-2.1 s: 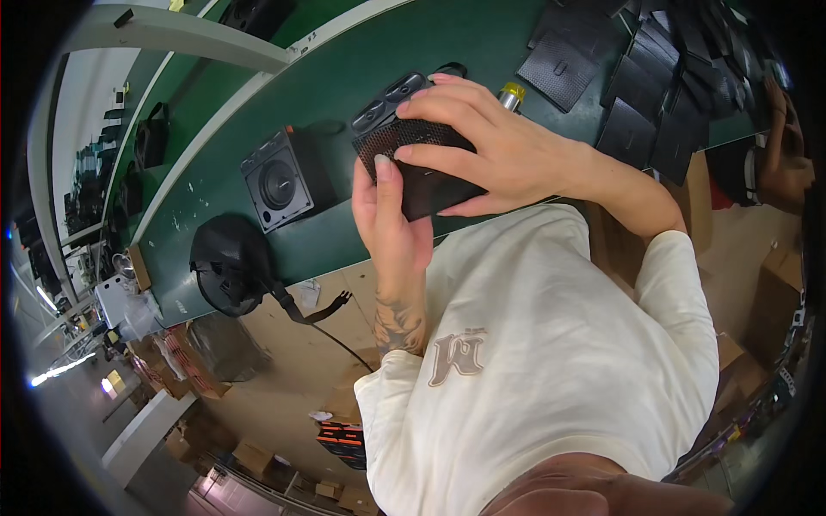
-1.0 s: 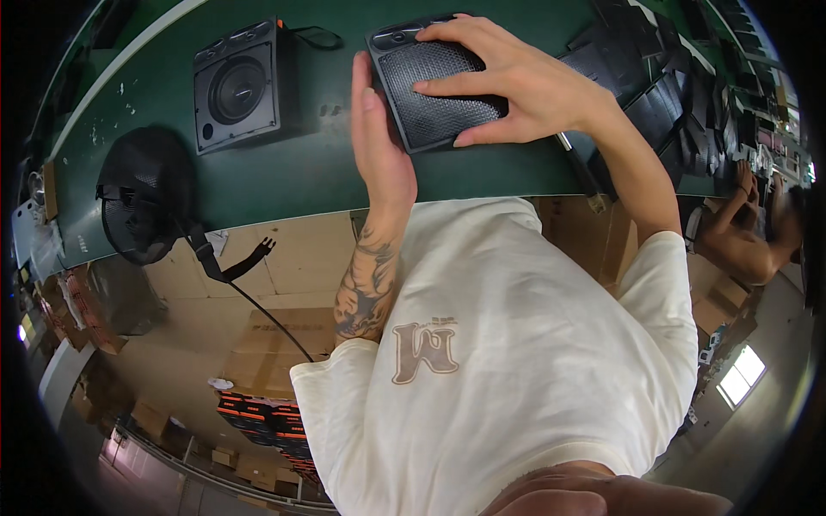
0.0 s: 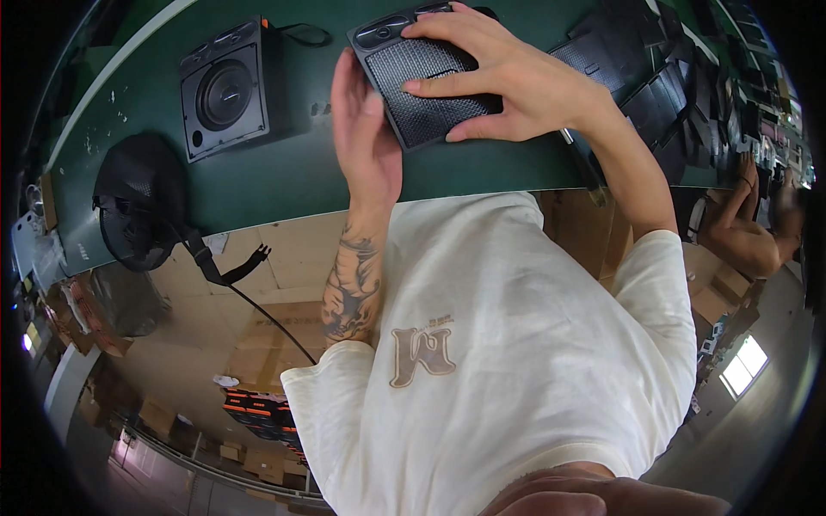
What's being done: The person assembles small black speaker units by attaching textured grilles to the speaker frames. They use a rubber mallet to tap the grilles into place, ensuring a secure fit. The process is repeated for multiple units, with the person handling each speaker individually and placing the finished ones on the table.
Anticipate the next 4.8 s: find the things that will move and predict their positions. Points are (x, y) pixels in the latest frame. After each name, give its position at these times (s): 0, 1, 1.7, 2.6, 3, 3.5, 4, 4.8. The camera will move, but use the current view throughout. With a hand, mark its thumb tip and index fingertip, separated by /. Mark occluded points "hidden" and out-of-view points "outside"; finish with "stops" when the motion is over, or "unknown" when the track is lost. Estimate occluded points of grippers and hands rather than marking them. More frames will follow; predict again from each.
black speaker unit: (423, 77) (404, 65) (403, 68) (414, 107) (435, 101) (433, 103) (432, 106) (415, 97)
black mesh grille: (429, 89) (419, 69) (414, 69) hidden hidden hidden hidden hidden
left hand: (373, 92)/(347, 53) (341, 58)/(318, 44) (351, 85)/(327, 59) (407, 155)/(300, 69) (422, 149)/(311, 67) (432, 149)/(310, 63) (436, 148)/(310, 69) (400, 106)/(319, 52)
right hand: (463, 138)/(408, 90) (458, 99)/outside (432, 137)/(488, 31) (467, 148)/(489, 52) (469, 145)/(493, 55) (461, 148)/(493, 57) (464, 144)/(496, 54) (450, 108)/(467, 42)

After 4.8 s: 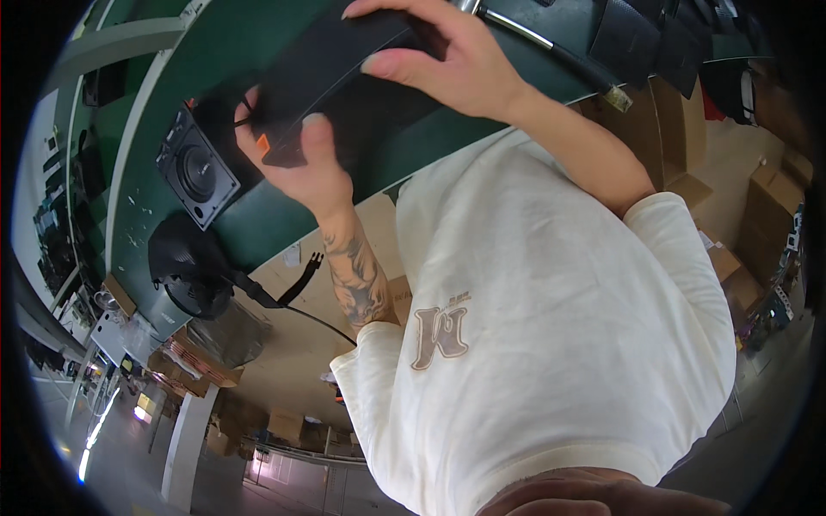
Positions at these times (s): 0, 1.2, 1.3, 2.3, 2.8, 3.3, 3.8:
black speaker unit: (338, 90) (315, 80) (317, 80) (337, 74) (337, 68) (329, 64) (339, 68)
black mesh grille: hidden (259, 62) (260, 62) (346, 70) (347, 63) (340, 58) (350, 54)
rubber mallet with yellow tip: (532, 36) (532, 36) (532, 36) (494, 6) (461, 42) (472, 79) (420, 116)
left hand: (319, 113)/(243, 100) (232, 116)/(255, 84) (232, 115)/(256, 84) (350, 110)/(307, 62) (353, 106)/(316, 60) (321, 93)/(309, 54) (294, 92)/(265, 48)
right hand: (369, 85)/(345, 14) (367, 85)/(342, 14) (371, 87)/(346, 13) (460, 7)/outside (440, 50)/outside (447, 83)/(397, 27) (400, 132)/(345, 89)

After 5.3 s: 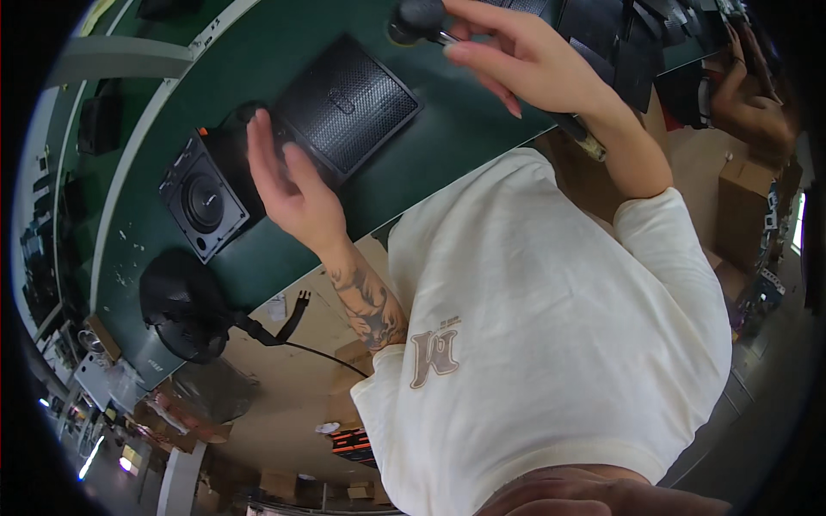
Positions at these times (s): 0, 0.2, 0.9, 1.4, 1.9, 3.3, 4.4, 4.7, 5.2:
black speaker unit: (342, 110) (342, 110) (351, 83) (408, 128) outside hidden (367, 203) (354, 187) (360, 183)
black mesh grille: (347, 104) (347, 104) hidden hidden hidden hidden (374, 194) (362, 178) (370, 171)
rubber mallet with yellow tip: (478, 58) (477, 74) (436, 65) (454, 65) (482, 66) (482, 66) (482, 66) (465, 72) (477, 123)
black speaker unit: hidden hidden hidden outside outside (264, 71) stops
left hand: (291, 146)/(254, 120) (358, 136)/(303, 80) (367, 144)/(294, 50) (387, 196)/(357, 63) (270, 62)/(280, 50) (225, 98)/(198, 82) (317, 226)/(284, 197) (304, 201)/(279, 178) (320, 185)/(292, 170)
right hand: (457, 58)/(418, 19) (459, 75)/(436, 34) (450, 84)/(412, 56) (485, 141)/(395, 62) unknown

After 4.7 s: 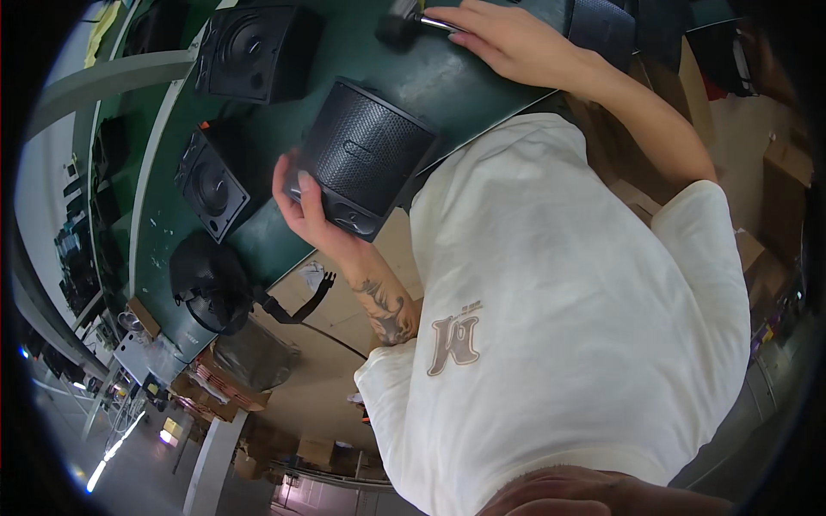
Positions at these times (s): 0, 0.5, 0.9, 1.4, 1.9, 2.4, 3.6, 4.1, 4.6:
black speaker unit: (361, 157) (368, 152) (368, 146) (365, 145) (360, 134) (366, 133) hidden hidden hidden
rubber mallet with yellow tip: (449, 26) (426, 74) (411, 57) (596, 94) (427, 25) (445, 32) (469, 38) stops
black speaker unit: hidden hidden hidden hidden hidden hidden outside outside (353, 107)
left hand: (301, 175)/(281, 155) (317, 159)/(292, 146) (315, 159)/(287, 146) (309, 165)/(286, 148) (284, 182)/(275, 145) (291, 176)/(283, 141) (436, 72)/(441, 56) (327, 31)/(338, 12) (275, 183)/(244, 142)
right hand: (461, 44)/(430, 10) (445, 87)/(398, 69) (434, 61)/(389, 57) (482, 20)/outside (458, 43)/(429, 18) (480, 50)/(444, 20) outside unknown

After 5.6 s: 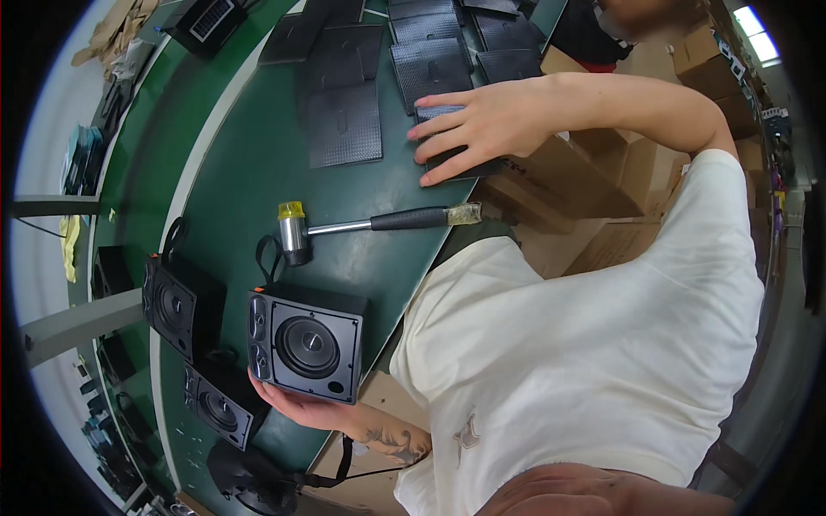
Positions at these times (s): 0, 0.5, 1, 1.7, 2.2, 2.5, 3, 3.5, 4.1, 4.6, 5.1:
black speaker unit: (307, 343) (311, 340) (253, 348) (253, 348) (253, 348) (253, 348) (295, 371) (295, 367) (291, 374) (296, 371) (304, 364)
black mesh grille: (345, 125) (324, 131) (300, 297) (304, 375) (312, 388) (315, 336) (325, 341) (326, 341) (329, 345) (318, 351) (317, 346)
left hand: (264, 387)/(249, 363) (269, 384)/(252, 363) (269, 418)/(229, 381) (259, 404)/(252, 359) (267, 429)/(261, 375) (287, 444)/(255, 408) (287, 388)/(263, 356) (269, 361)/(246, 345) (274, 366)/(246, 356) (266, 379)/(246, 349) (264, 370)/(240, 347)
right hand: (489, 145)/(427, 179) (361, 124)/(281, 106) (354, 296)/(229, 302) (364, 365)/(281, 397) (354, 391)/(296, 411) (371, 343)/(297, 363) (373, 339)/(309, 359) (371, 351)/(309, 363) (372, 353)/(311, 368) (356, 354)/(303, 368) (358, 348)/(307, 370)

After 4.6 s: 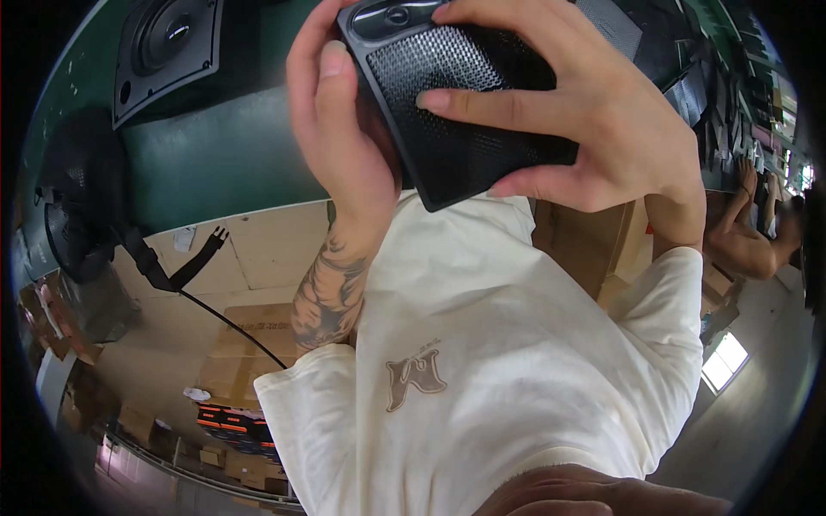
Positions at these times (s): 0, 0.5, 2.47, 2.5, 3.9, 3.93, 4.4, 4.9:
black speaker unit: (454, 93) (469, 103) (463, 59) (463, 55) (554, 57) (553, 59) (554, 69) (542, 61)
black mesh grille: (467, 114) (475, 110) (439, 64) (438, 61) (495, 114) (497, 114) (510, 115) (504, 113)
left hand: (319, 48)/outside (363, 32)/outside (305, 10)/outside (302, 16)/outside (487, 127)/outside (491, 121)/outside (491, 122)/outside (425, 90)/outside
right hand: (513, 174)/(446, 104) (512, 171)/(440, 111) (510, 144)/(540, 66) (501, 147)/(530, 62) (536, 116)/(580, 39) (533, 112)/(577, 36) (518, 116)/(580, 39) (547, 122)/(577, 16)

